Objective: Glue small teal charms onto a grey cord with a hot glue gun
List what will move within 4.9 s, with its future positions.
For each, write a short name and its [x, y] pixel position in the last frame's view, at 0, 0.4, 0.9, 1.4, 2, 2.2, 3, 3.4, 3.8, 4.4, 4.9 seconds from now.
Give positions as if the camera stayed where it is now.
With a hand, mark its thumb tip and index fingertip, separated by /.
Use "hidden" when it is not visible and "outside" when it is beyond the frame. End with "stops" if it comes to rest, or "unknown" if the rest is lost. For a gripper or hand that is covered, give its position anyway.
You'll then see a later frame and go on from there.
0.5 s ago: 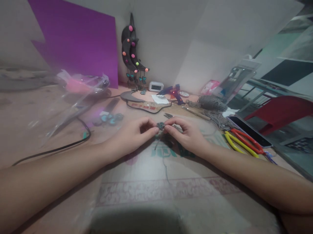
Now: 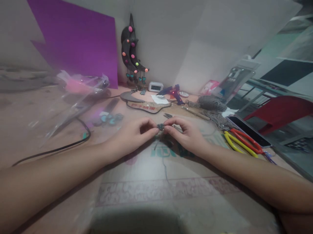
left hand: [159, 129]/[155, 133] [162, 130]/[158, 135] [158, 128]/[157, 134] [159, 130]/[158, 136] [159, 128]/[153, 135] [159, 129]/[155, 136] [159, 132]/[156, 138] [158, 130]/[158, 135] [155, 123]/[152, 133] [159, 129]/[155, 135] [155, 130]/[156, 134]

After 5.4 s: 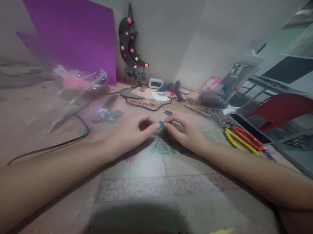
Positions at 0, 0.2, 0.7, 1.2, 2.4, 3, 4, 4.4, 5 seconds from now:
small teal butterfly charm: [161, 125] [161, 128] [160, 127] [160, 127] [169, 112] [172, 112] [167, 116] [165, 118] [161, 123]
left hand: [159, 125]/[155, 131] [162, 128]/[155, 132] [157, 125]/[157, 127] [155, 126]/[155, 129] [147, 112]/[149, 118] [147, 109]/[143, 125] [147, 109]/[148, 121] [154, 118]/[151, 123] [159, 126]/[156, 126]
right hand: [164, 125]/[165, 128] [163, 128]/[164, 131] [163, 126]/[164, 130] [163, 126]/[164, 130] [171, 110]/[171, 116] [177, 109]/[176, 115] [171, 114]/[171, 118] [169, 116]/[169, 120] [165, 122]/[166, 126]

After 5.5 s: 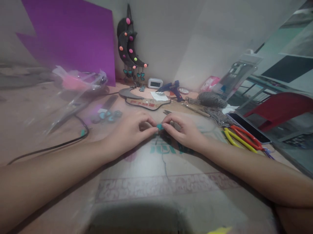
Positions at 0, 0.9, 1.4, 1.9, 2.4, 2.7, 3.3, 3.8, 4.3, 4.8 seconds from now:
left hand: [158, 129]/[155, 128] [156, 129]/[153, 131] [153, 128]/[153, 131] [158, 130]/[158, 128] [157, 129]/[156, 129] [157, 130]/[156, 128] [160, 132]/[157, 127] [161, 135]/[157, 128] [159, 130]/[154, 133] [158, 128]/[155, 134]

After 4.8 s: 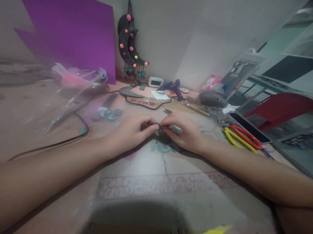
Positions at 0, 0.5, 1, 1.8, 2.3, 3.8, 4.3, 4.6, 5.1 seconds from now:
small teal butterfly charm: [159, 125] [159, 128] [160, 125] [159, 128] [159, 130] [159, 126] [160, 127] [159, 123] [154, 116]
left hand: [159, 126]/[155, 132] [161, 133]/[156, 133] [157, 128]/[155, 128] [157, 127]/[156, 128] [158, 128]/[157, 128] [157, 124]/[152, 133] [158, 125]/[157, 129] [156, 123]/[154, 127] [152, 115]/[151, 120]
right hand: [164, 128]/[161, 128] [163, 128]/[162, 128] [163, 129]/[163, 129] [162, 130]/[162, 131] [161, 130]/[161, 132] [164, 124]/[163, 127] [164, 125]/[164, 128] [164, 123]/[163, 125] [158, 137]/[157, 138]

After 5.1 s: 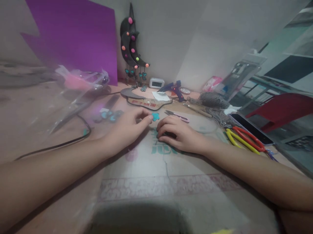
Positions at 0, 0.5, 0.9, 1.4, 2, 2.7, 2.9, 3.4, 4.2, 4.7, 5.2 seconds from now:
blue hot glue gun: [174, 87] [174, 87] [174, 87] [174, 87] [178, 96] [189, 118] [188, 116] [183, 119] stops
right hand: [159, 138]/[158, 139] [169, 126]/[168, 128] [190, 99]/[189, 94] [176, 94]/[179, 92] unknown

